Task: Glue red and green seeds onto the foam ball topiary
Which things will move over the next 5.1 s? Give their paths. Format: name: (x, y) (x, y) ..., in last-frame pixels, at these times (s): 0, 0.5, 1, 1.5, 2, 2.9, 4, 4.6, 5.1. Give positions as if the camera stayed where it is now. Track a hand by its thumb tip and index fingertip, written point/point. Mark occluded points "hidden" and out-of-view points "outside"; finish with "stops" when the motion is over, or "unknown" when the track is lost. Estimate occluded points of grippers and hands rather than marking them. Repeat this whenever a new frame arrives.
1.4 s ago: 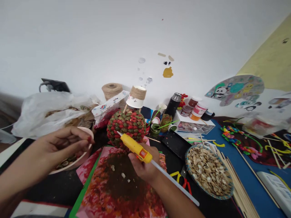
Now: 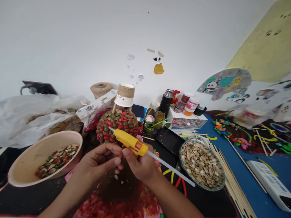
yellow hot glue gun: (130, 143) (130, 144) (127, 146) (126, 147) (126, 147) (125, 147) (124, 147) (125, 147) (136, 137)
small painted pumpkin seed: (121, 157) (99, 139) (100, 137) (101, 138) (102, 138) (101, 138) (100, 137) (65, 129) (104, 117)
left hand: (122, 156)/(121, 151) (102, 140)/(98, 136) (103, 140)/(99, 136) (103, 140)/(99, 136) (104, 140)/(99, 136) (104, 140)/(99, 136) (102, 139)/(97, 136) (81, 129)/(67, 126) (107, 116)/(102, 114)
right hand: (122, 148)/(120, 152) (122, 150)/(118, 153) (119, 151)/(119, 160) (118, 152)/(120, 161) (118, 152)/(118, 158) (118, 151)/(117, 156) (117, 151)/(117, 157) (118, 151)/(119, 158) (128, 141)/(126, 148)

